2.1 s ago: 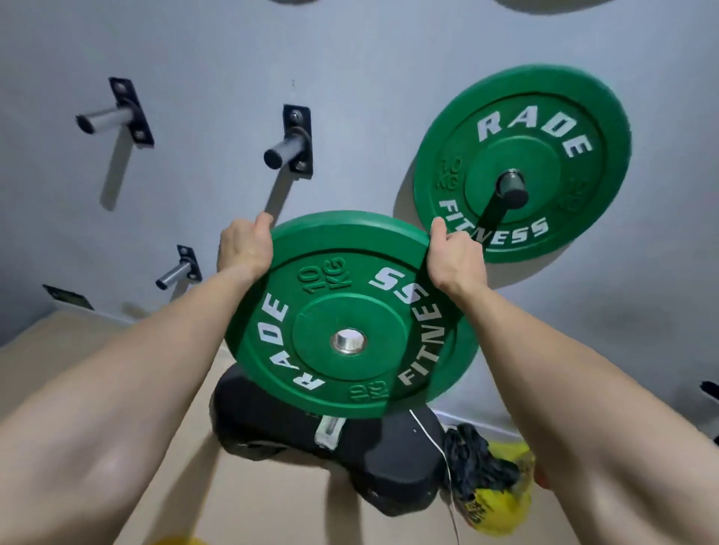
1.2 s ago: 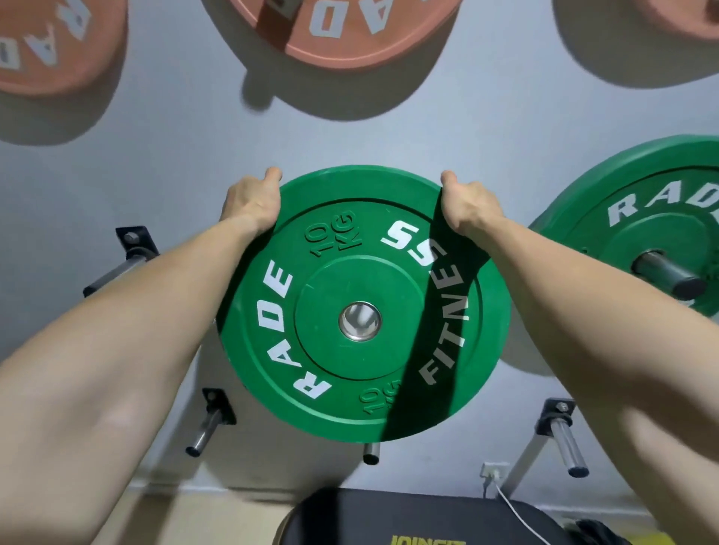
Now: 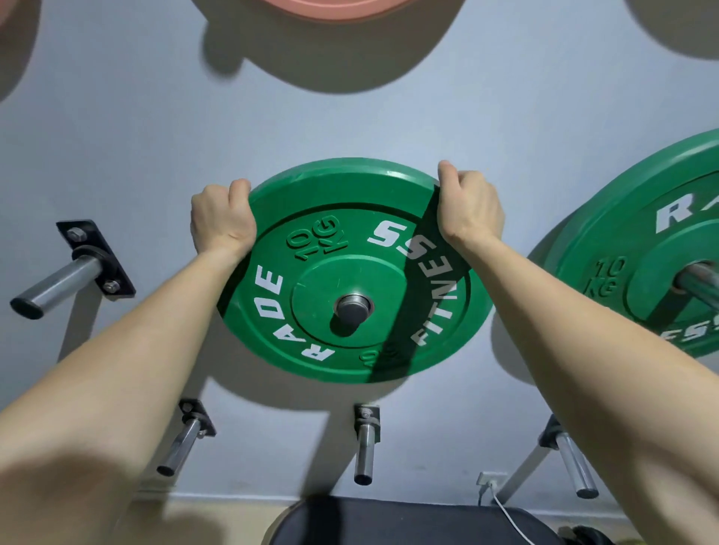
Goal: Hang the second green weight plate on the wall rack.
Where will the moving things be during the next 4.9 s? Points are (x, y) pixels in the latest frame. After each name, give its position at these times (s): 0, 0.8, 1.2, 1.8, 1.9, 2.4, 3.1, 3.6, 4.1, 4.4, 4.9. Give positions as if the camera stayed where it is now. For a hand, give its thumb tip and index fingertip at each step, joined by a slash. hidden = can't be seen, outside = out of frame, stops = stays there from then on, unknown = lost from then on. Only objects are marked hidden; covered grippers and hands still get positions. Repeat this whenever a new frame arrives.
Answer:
green 10 kg weight plate: (354, 290) (354, 278) (355, 257) (358, 263) stops
left hand: (238, 185)/(229, 216) (229, 221)/(228, 226) (238, 220)/(235, 226) (239, 252)/(231, 255) (249, 249)/(233, 249) (263, 224)/(243, 195) (301, 194)/(286, 158) (279, 190)/(288, 150) (251, 254)/(240, 223) (252, 246)/(240, 218) (263, 288)/(237, 271)
right hand: (452, 163)/(456, 203) (434, 221)/(465, 190) (428, 211)/(459, 178) (429, 215)/(450, 182) (414, 194)/(429, 155) (392, 205)/(395, 146) (453, 218)/(463, 175) (430, 180)/(410, 150) (479, 208)/(457, 189) (477, 227)/(468, 202) (454, 282)/(479, 278)

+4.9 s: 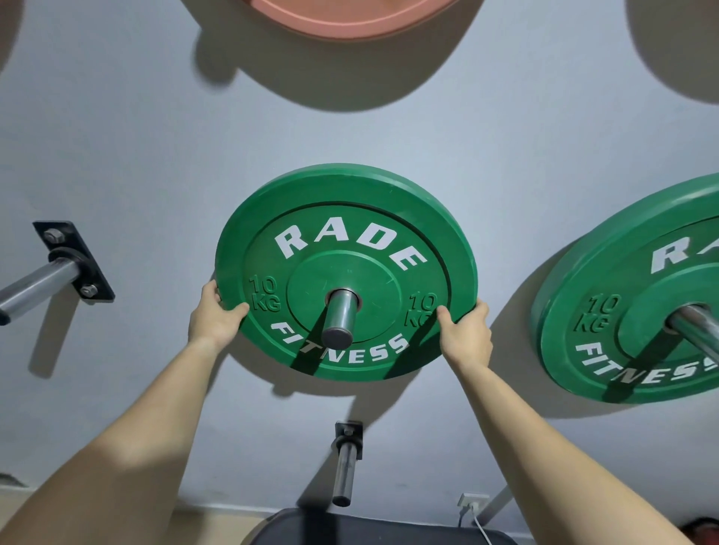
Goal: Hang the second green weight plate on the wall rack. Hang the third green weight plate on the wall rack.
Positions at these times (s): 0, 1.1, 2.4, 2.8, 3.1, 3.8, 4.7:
green 10 kg weight plate: (344, 287) (340, 290) (307, 299) (307, 299) (307, 299) hidden hidden
left hand: (247, 304)/(221, 283) (246, 316)/(227, 330) (90, 446)/(60, 435) outside outside unknown
right hand: (444, 308)/(470, 306) (443, 310)/(445, 324) (179, 445)/(205, 452) outside outside unknown

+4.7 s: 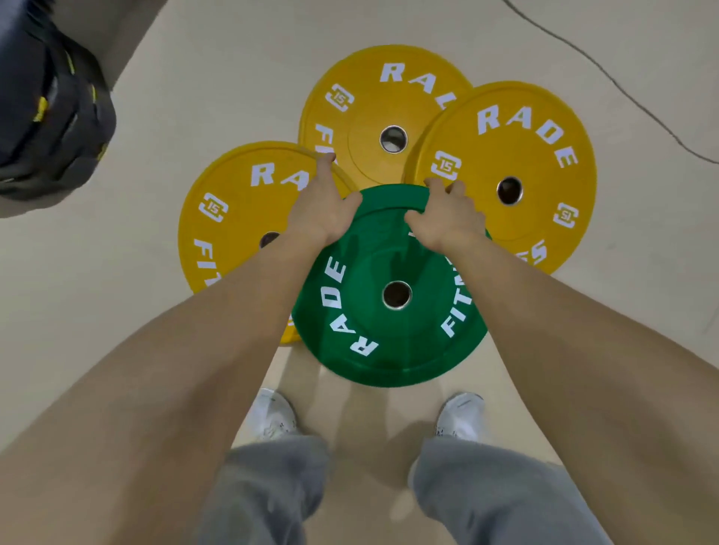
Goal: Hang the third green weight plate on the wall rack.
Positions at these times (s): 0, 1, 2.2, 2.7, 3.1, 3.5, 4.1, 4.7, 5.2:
green 10 kg weight plate: (395, 292) (410, 293) (357, 249) (302, 174) (289, 202) hidden hidden hidden hidden
left hand: (357, 192)/(330, 156) (410, 187)/(369, 203) (147, 36)/(164, 76) (107, 72)/(143, 95) (92, 90)/(134, 129) outside unknown
right hand: (410, 211)/(431, 183) (486, 217)/(486, 215) outside/(496, 51) outside/(439, 61) (432, 0)/(437, 81) unknown

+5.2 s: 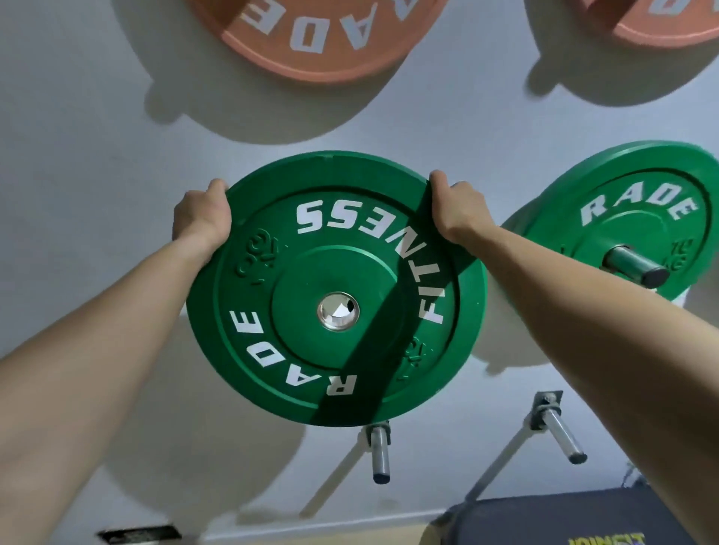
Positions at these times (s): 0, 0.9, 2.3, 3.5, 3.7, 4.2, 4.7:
green 10 kg weight plate: (338, 298) (356, 284) (354, 259) stops
left hand: (215, 184)/(224, 209) (242, 229)/(248, 253) (250, 230)/(256, 243) (283, 221)/(267, 207) (274, 243)/(255, 230) (278, 234)/(260, 222) (320, 199)/(309, 170)
right hand: (440, 186)/(442, 193) (434, 191)/(441, 218) (420, 200)/(426, 198) (381, 186)/(385, 174) (407, 197)/(411, 187) (427, 188)/(425, 192) (389, 178)/(393, 177)

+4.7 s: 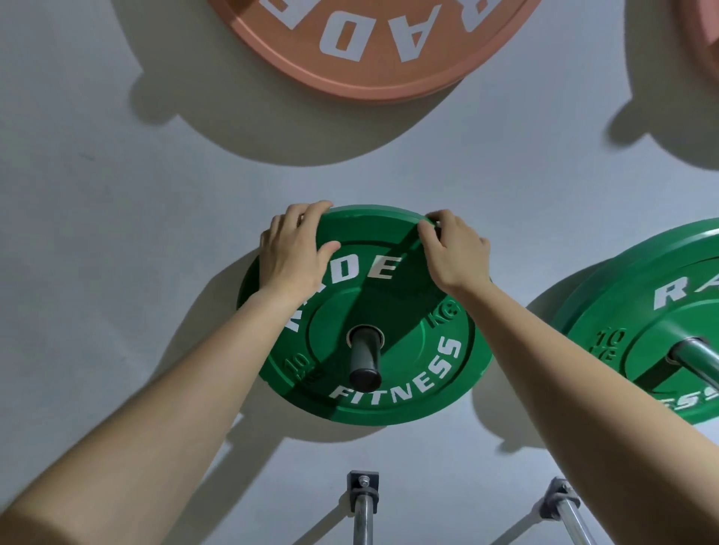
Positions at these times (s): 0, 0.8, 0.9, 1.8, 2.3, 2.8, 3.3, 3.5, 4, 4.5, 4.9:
left hand: (334, 238)/(325, 201) (242, 321)/(243, 324) (243, 324)/(244, 327) (312, 316)/(301, 347) (323, 306)/(312, 339) (321, 311)/(302, 338) (344, 411)/(331, 423) (352, 431)/(322, 461) outside outside outside
right hand: (425, 222)/(427, 220) (490, 310)/(492, 311) (481, 324)/(489, 322) (423, 320)/(433, 364) (413, 308)/(404, 348) (415, 321)/(415, 355) (458, 387)/(480, 400) (485, 410)/(505, 430) outside outside unknown

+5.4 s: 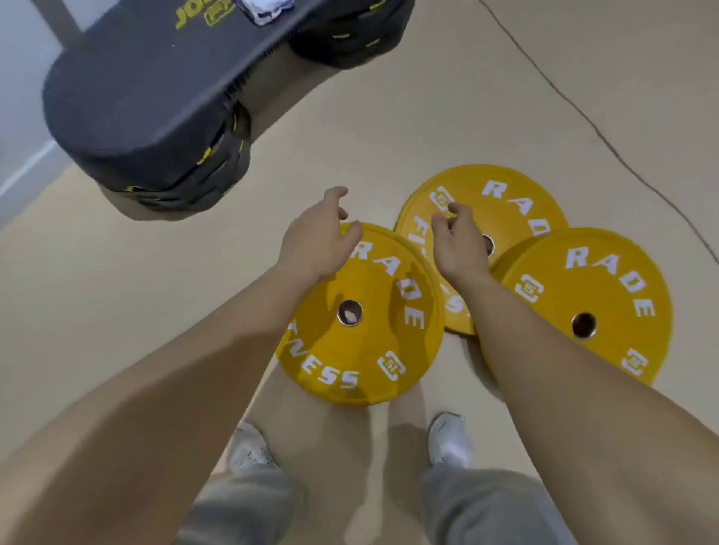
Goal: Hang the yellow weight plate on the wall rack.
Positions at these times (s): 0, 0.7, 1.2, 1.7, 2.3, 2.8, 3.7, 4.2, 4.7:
yellow 15 kg weight plate: (352, 314) (355, 315) (338, 317) (260, 347) (248, 335) (256, 255) (278, 236) (245, 274) hidden
left hand: (357, 220)/(340, 189) (404, 231)/(393, 227) (378, 218)/(370, 214) (212, 271)/(198, 279) (193, 305)/(163, 284) (205, 214)/(184, 199) (177, 263)/(191, 247) (89, 282)/(92, 290) unknown
right hand: (441, 214)/(452, 207) (449, 277)/(443, 288) (422, 251)/(420, 271) (253, 288)/(278, 271) (201, 300)/(250, 259) (236, 213)/(277, 185) (254, 223)/(286, 188) (239, 217)/(288, 230) unknown

